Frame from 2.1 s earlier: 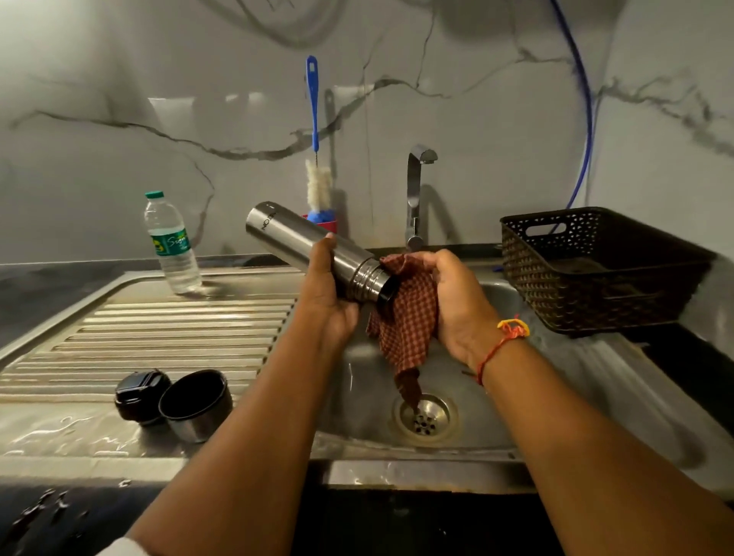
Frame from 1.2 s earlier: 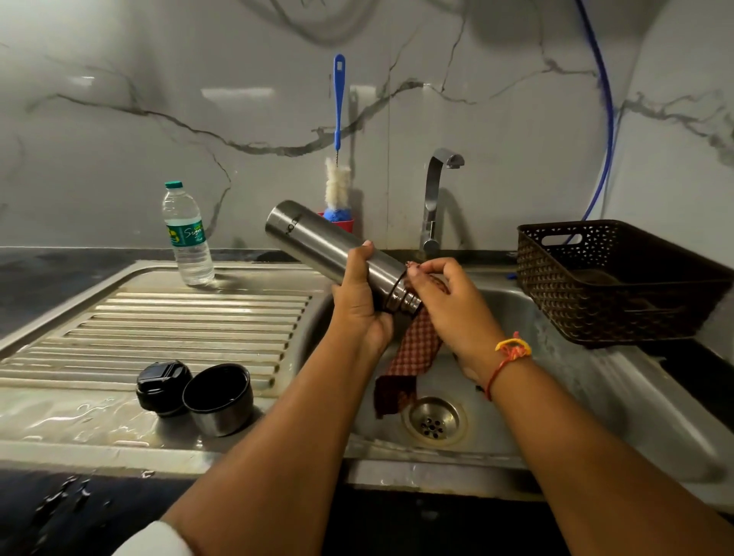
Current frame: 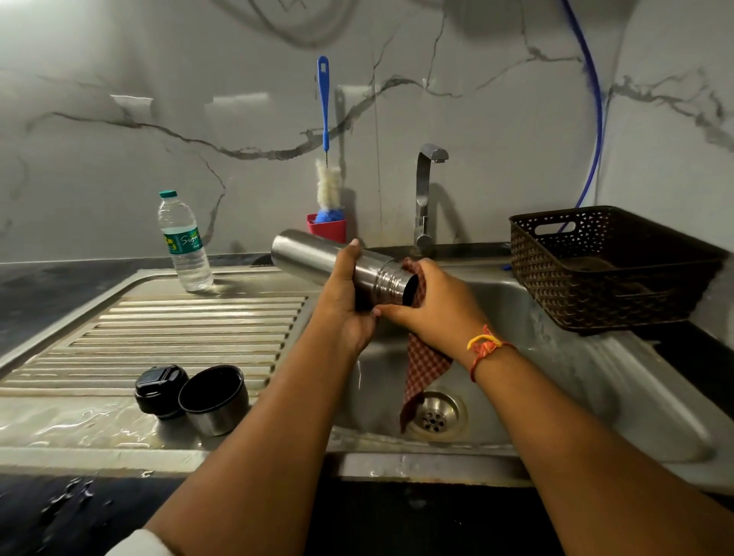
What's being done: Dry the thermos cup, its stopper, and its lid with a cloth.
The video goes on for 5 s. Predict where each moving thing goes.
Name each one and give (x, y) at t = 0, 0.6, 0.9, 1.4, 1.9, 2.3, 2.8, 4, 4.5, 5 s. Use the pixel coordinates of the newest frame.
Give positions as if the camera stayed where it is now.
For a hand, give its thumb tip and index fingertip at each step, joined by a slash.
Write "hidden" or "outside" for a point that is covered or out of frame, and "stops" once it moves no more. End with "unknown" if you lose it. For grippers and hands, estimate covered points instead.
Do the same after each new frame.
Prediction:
stainless steel thermos: (343, 267) (326, 243) (308, 252) (303, 267) (318, 233) (319, 268) (297, 269) (361, 258) (392, 261) (408, 261)
red checkered cloth: (423, 350) (410, 346) (422, 323) (398, 328) (407, 342) (404, 303) (417, 329) (408, 292) (411, 298) (419, 296)
left hand: (369, 241)/(374, 261) (368, 235)/(354, 247) (344, 235)/(337, 251) (330, 237)/(341, 257) (362, 229)/(330, 239) (350, 248)/(344, 270) (332, 255)/(308, 278) (383, 242)/(377, 258) (382, 247)/(401, 266) (392, 245)/(408, 257)
right hand: (378, 307)/(397, 273) (420, 277)/(388, 288) (408, 284)/(408, 275) (378, 290)/(385, 259) (405, 263)/(383, 282) (392, 314)/(385, 292) (410, 278)/(407, 267) (393, 272)/(391, 265) (398, 276)/(396, 279) (399, 281)/(400, 280)

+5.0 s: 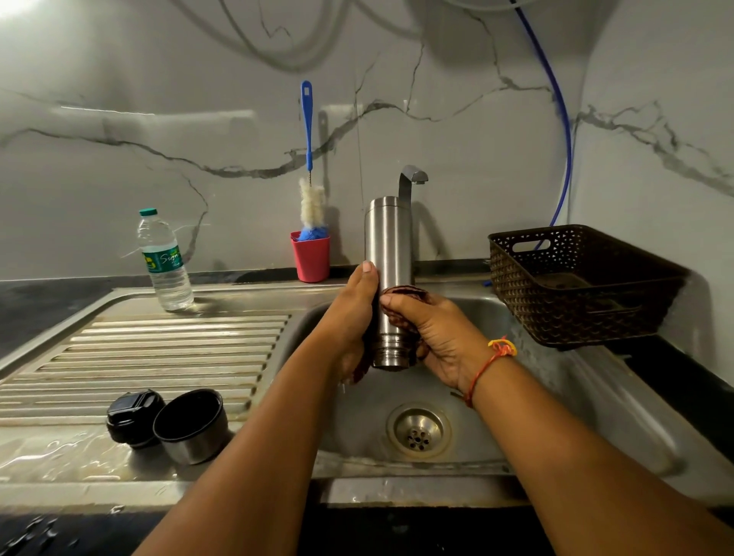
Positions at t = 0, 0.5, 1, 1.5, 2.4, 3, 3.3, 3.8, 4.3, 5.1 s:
stainless steel thermos: (390, 280) (358, 259) (379, 263) (366, 265) (356, 287) (379, 305) (359, 298) (377, 289) (371, 295) (365, 302)
red checkered cloth: (401, 315) (395, 293) (396, 291) (379, 318) (377, 331) (398, 290) (377, 320) (397, 324) (387, 321) (379, 324)
left hand: (374, 265)/(390, 276) (364, 254)/(378, 278) (365, 260)/(376, 263) (373, 253)/(390, 274) (341, 243)/(371, 264) (381, 252)/(394, 272) (368, 249)/(356, 267) (369, 261)/(363, 252) (378, 256)/(342, 270) (358, 248)/(319, 266)
right hand: (382, 300)/(383, 299) (374, 294)/(377, 281) (382, 284)/(384, 281) (361, 314)/(367, 294) (360, 329)/(361, 310) (378, 280)/(374, 275) (352, 338)/(365, 301) (375, 350)/(379, 301) (357, 350)/(379, 305) (351, 348)/(374, 309)

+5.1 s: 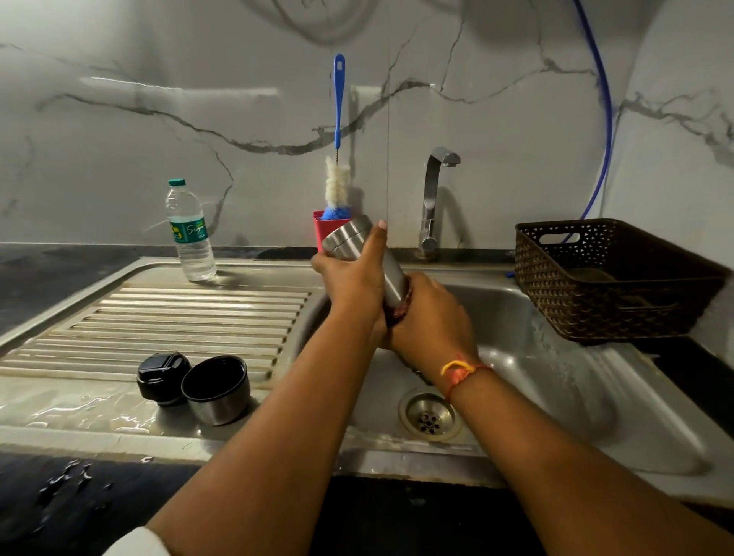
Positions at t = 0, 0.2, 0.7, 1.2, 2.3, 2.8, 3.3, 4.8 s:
stainless steel thermos: (389, 282) (376, 282) (394, 283) (463, 231) (469, 245) (467, 253) (470, 258) (451, 274)
red checkered cloth: (401, 305) (387, 312) (404, 315) (455, 263) (473, 263) (446, 255) (453, 263) (479, 261)
left hand: (386, 227)/(344, 244) (363, 228)/(337, 255) (385, 210)/(400, 227) (482, 298)/(429, 267) (455, 305)/(427, 269) (456, 285)/(456, 303) (463, 299)/(447, 294) (455, 288)/(427, 269)
right hand: (373, 326)/(397, 289) (367, 326)/(392, 273) (389, 311)/(394, 288) (443, 246)/(437, 251) (465, 241)/(461, 233) (488, 234)/(457, 228) (483, 238)/(467, 229) (475, 239)/(465, 232)

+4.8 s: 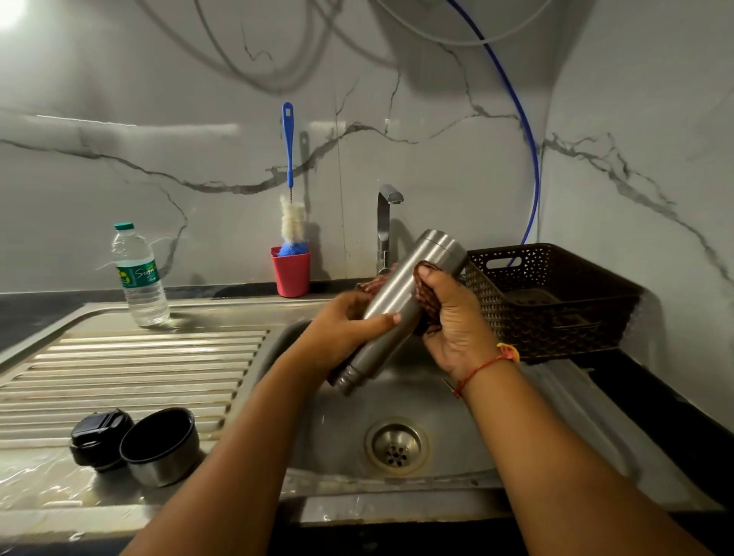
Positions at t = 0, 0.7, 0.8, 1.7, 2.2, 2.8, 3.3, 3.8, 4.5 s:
stainless steel thermos: (398, 307) (401, 306) (399, 304) (383, 321) (393, 334) (376, 320) (398, 325) (362, 274) (236, 266)
red checkered cloth: (422, 293) (424, 291) (431, 291) (431, 276) (439, 289) (430, 285) (461, 290) (396, 312) (348, 347)
left hand: (402, 321)/(377, 302) (404, 317)/(389, 313) (416, 332)/(386, 299) (381, 356)/(370, 304) (381, 369)/(380, 313) (377, 359)/(367, 307) (402, 364)/(387, 311) (387, 277)/(363, 282) (258, 254)/(249, 280)
right hand: (416, 274)/(408, 267) (429, 261)/(420, 258) (422, 265)/(421, 261) (422, 263)/(422, 263) (450, 273)/(444, 275) (437, 264)/(421, 265) (461, 265)/(434, 267) (395, 279)/(370, 285) (360, 313)/(351, 321)

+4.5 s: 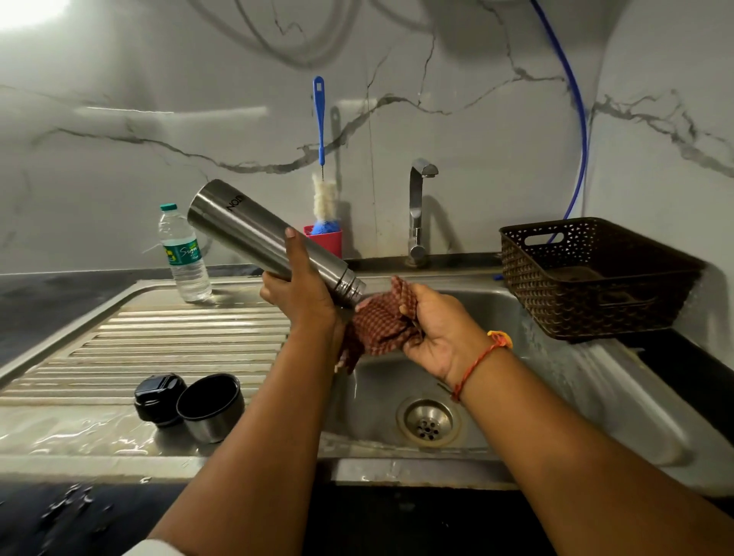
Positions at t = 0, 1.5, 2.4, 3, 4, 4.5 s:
stainless steel thermos: (273, 242) (163, 301) stops
red checkered cloth: (382, 322) (358, 349) (357, 336) (389, 304) (589, 183) (556, 276)
left hand: (293, 229)/(284, 256) (166, 255)/(114, 215) (260, 301)/(231, 253) (368, 305)/(367, 300) (570, 213)/(564, 189) (576, 276)/(556, 241)
right hand: (393, 288)/(384, 297) (346, 351)/(348, 321) (353, 318)/(359, 297) (402, 277)/(390, 272) (579, 177)/(601, 173) (564, 271)/(565, 267)

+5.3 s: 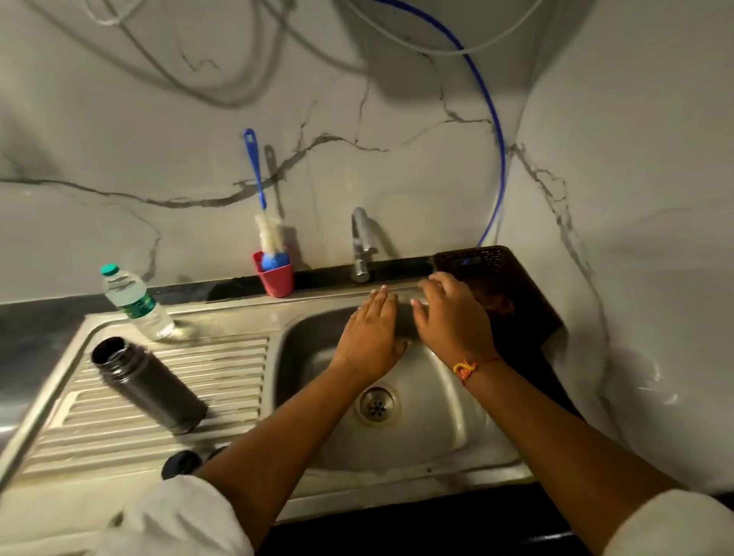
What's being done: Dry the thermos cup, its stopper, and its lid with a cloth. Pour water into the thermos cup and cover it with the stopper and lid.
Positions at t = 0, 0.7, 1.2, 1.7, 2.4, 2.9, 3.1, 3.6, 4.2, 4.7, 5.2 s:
clear plastic water bottle with green label: (138, 305) (125, 305) (115, 305) (130, 308) (54, 289) (3, 276) (76, 314) (130, 427) (45, 439) (38, 420) (35, 410)
teal bottle cap: (109, 269) (109, 269) (107, 270) (125, 275) (48, 247) outside (77, 213) (105, 349) (21, 354) (34, 344) (85, 314)
left hand: (408, 338)/(394, 288) (89, 329)/(78, 302) (120, 309)/(79, 293) (131, 302)/(107, 286) (55, 285)/(21, 259) (18, 257)/outside (103, 317)/(33, 252) (163, 430)/(99, 395) (52, 461)/(32, 401) (40, 440)/(21, 384) (45, 424)/(31, 371)
right hand: (416, 304)/(424, 288) (120, 316)/(132, 310) (118, 314)/(130, 311) (125, 304)/(138, 297) (20, 268)/(52, 246) outside outside/(42, 218) (10, 397)/(95, 350) outside/(8, 378) outside (43, 335)/(45, 308)

